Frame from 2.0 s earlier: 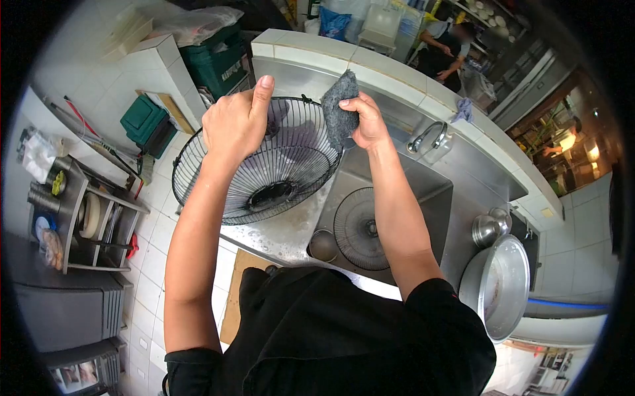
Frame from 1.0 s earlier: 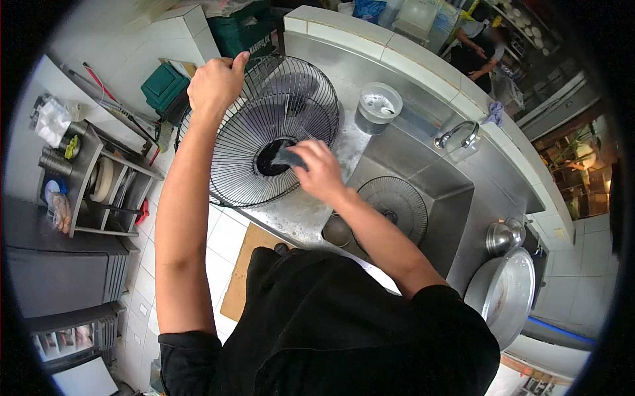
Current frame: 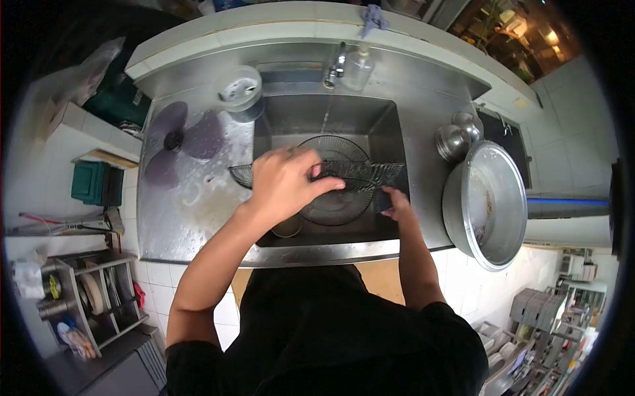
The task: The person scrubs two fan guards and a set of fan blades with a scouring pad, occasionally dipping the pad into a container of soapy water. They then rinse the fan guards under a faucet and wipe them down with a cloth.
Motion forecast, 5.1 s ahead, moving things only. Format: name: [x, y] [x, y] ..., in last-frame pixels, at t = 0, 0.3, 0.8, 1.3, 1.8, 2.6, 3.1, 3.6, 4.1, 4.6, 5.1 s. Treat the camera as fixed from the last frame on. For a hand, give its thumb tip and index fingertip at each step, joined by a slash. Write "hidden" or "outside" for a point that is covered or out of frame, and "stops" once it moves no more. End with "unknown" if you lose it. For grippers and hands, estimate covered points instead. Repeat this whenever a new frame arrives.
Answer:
black wire fan guard with solid hub: [322, 175] [316, 186] [182, 188] [150, 175] [162, 153] [172, 183] [172, 183] [177, 183] [265, 194] [316, 185] [316, 185]
black wire fan guard with ring hub: [333, 182] [333, 182] [330, 169] [344, 153] [279, 175] [281, 174] [288, 162] [350, 160] [366, 168] [297, 175] [210, 219]
gray scouring pad: [382, 201] [374, 197] [363, 190] [366, 139] [372, 150] [271, 73] [349, 157] [385, 180] [411, 182] [365, 155] [317, 88]
left hand: [338, 186]/[309, 172] [316, 223]/[288, 210] [175, 239]/[143, 253] [172, 206]/[162, 210] [190, 196]/[183, 196] [242, 219]/[239, 199] [245, 210]/[240, 192] [183, 238]/[176, 235] [226, 241]/[220, 228] [200, 176]/[240, 171] [177, 281]/[170, 257]
right hand: [382, 184]/[383, 189] [363, 193]/[358, 191] [359, 183]/[370, 183] [372, 143]/[372, 135] [379, 173]/[371, 134] [264, 78]/[266, 60] [342, 153]/[340, 152] [377, 174]/[387, 170] [405, 171]/[409, 166] [357, 155]/[362, 155] [313, 70]/[321, 73]

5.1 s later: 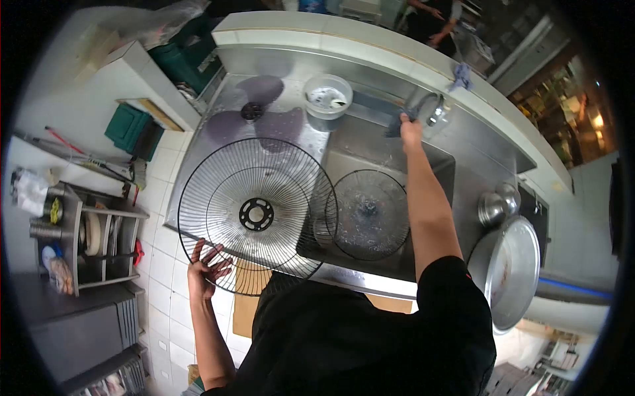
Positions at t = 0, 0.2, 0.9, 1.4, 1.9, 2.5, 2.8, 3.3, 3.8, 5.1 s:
black wire fan guard with ring hub: [257, 214] [247, 218] [264, 210] [257, 210] [249, 211] [259, 204] [261, 204] stops
gray scouring pad: [397, 125] [359, 83] [303, 90] [231, 235] [259, 180] [232, 205] [233, 214] [260, 148] [325, 96] [242, 216]
left hand: [207, 264]/[204, 237] [215, 275]/[206, 250] [217, 252]/[213, 253] [209, 235]/[211, 236] [209, 231]/[210, 230] [215, 234]/[202, 224] [216, 238]/[203, 228] [219, 241]/[207, 233] [219, 243]/[206, 241] [216, 236]/[213, 233]
right hand: [400, 108]/[404, 112] [357, 84]/[368, 79] [304, 89]/[303, 74] [238, 242]/[223, 239] [256, 187]/[250, 173] [239, 215]/[226, 203] [244, 211]/[227, 204] [268, 159]/[261, 146] [316, 106]/[321, 97] [252, 228]/[241, 221]

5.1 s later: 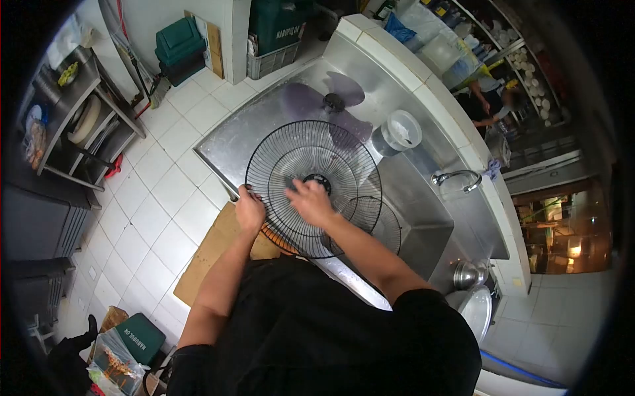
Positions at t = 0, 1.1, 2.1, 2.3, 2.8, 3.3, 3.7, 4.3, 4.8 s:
black wire fan guard with ring hub: [316, 187] [332, 167] [327, 196] [329, 194] [318, 183] [319, 187] [325, 195] [329, 194] [332, 200]
gray scouring pad: [292, 185] [303, 168] [288, 156] [302, 152] [284, 172] [255, 161] [248, 171] [268, 152] [324, 126]
left hand: [251, 191]/[249, 186] [277, 211]/[274, 208] [265, 209]/[261, 200] [272, 212]/[266, 204] [255, 192]/[250, 181] [260, 204]/[257, 205] [265, 212]/[262, 209] [267, 188]/[260, 188] [270, 203]/[264, 204]
right hand: [294, 201]/[287, 189] [297, 183]/[292, 168] [286, 169]/[289, 155] [299, 158]/[301, 144] [280, 187]/[279, 165] [267, 172]/[251, 160] [260, 171]/[255, 162] [275, 165]/[267, 150] [317, 138]/[317, 124]

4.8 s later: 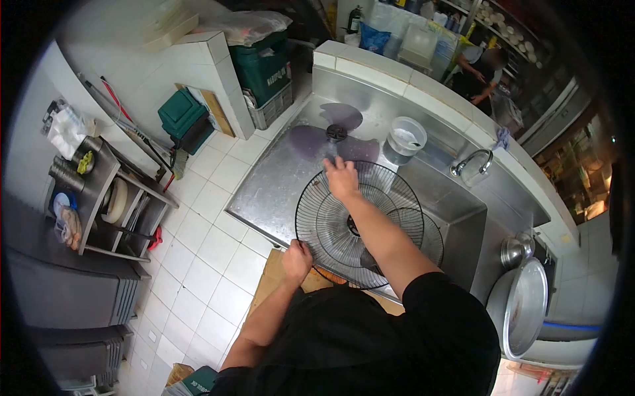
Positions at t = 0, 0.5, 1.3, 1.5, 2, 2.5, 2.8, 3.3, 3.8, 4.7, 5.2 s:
black wire fan guard with ring hub: [360, 224] [357, 218] [356, 218] [357, 224] [355, 222] [349, 223] [348, 224] [347, 217] [345, 214] [344, 209] [349, 216]
gray scouring pad: [332, 158] [323, 168] [289, 207] [350, 160] [372, 127] [396, 135] [404, 122] [294, 194] [297, 196] [304, 181] [303, 172]
left hand: [305, 241]/[299, 243] [304, 240]/[300, 237] [302, 235]/[293, 231] [308, 249]/[302, 250] [308, 254]/[306, 251] [295, 255]/[281, 253] [286, 238]/[272, 235] [289, 231]/[285, 232] [292, 237]/[285, 231] [289, 237]/[287, 230] [292, 241]/[290, 235]
right hand: [329, 171]/[325, 159] [320, 175]/[315, 163] [298, 218]/[286, 207] [342, 167]/[342, 153] [366, 135]/[370, 125] [394, 139]/[397, 135] [401, 122]/[403, 118] [302, 202]/[293, 187] [291, 208]/[306, 184] [297, 190]/[302, 170] [300, 187]/[304, 166]

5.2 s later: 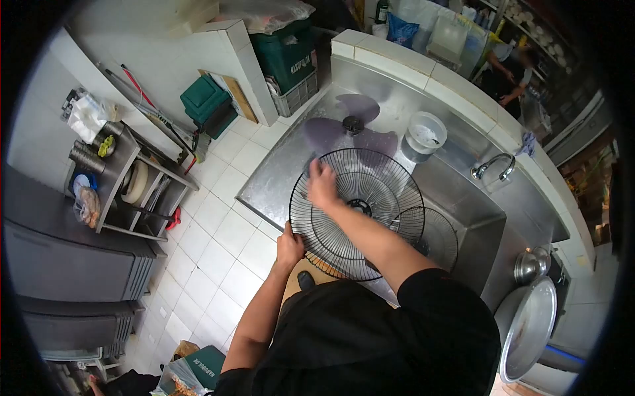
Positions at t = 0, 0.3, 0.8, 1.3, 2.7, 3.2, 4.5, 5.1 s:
black wire fan guard with ring hub: [357, 212] [359, 211] [354, 207] [352, 206] [342, 201] [343, 201] [345, 208] [347, 207]
gray scouring pad: [314, 163] [321, 174] [305, 185] [333, 162] [333, 154] [294, 220] [376, 203] [363, 223]
left hand: [297, 233]/[296, 226] [299, 233]/[295, 225] [296, 235]/[292, 227] [300, 235]/[284, 209] [290, 226]/[273, 210] [294, 236]/[281, 213] [295, 230]/[289, 226] [294, 232]/[290, 227]
right hand: [310, 179]/[315, 158] [313, 183]/[321, 164] [301, 200]/[301, 177] [324, 163]/[338, 153] [323, 163]/[325, 153] [316, 222]/[296, 212] [374, 212]/[375, 192] [366, 237]/[357, 218]

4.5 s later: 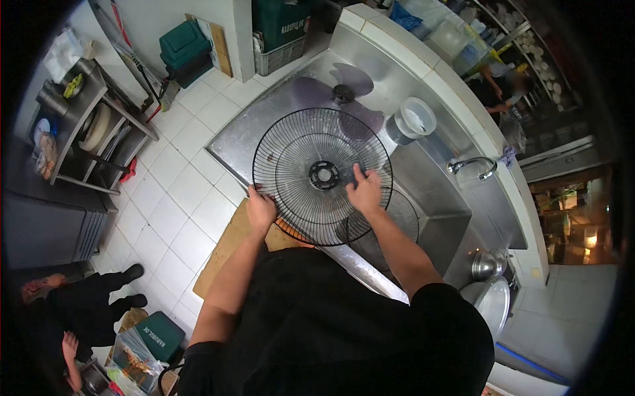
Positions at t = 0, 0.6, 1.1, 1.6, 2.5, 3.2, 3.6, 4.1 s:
black wire fan guard with ring hub: [322, 175] [323, 175] [316, 168] [320, 173] [322, 173] [336, 184] [337, 189] [343, 192]
gray scouring pad: [355, 175] [340, 194] [304, 162] [306, 147] [292, 186] [369, 145] [269, 182] [288, 149]
left hand: [265, 191]/[260, 187] [263, 193]/[259, 188] [261, 191]/[255, 185] [264, 194]/[258, 191] [265, 194]/[258, 189] [272, 194]/[266, 164] [272, 204]/[275, 186] [278, 206]/[275, 183]
right hand: [351, 184]/[355, 164] [340, 208]/[334, 188] [304, 173]/[301, 158] [304, 161]/[301, 144] [303, 197]/[290, 183] [357, 145]/[378, 140] [273, 196]/[266, 170] [290, 163]/[287, 146]

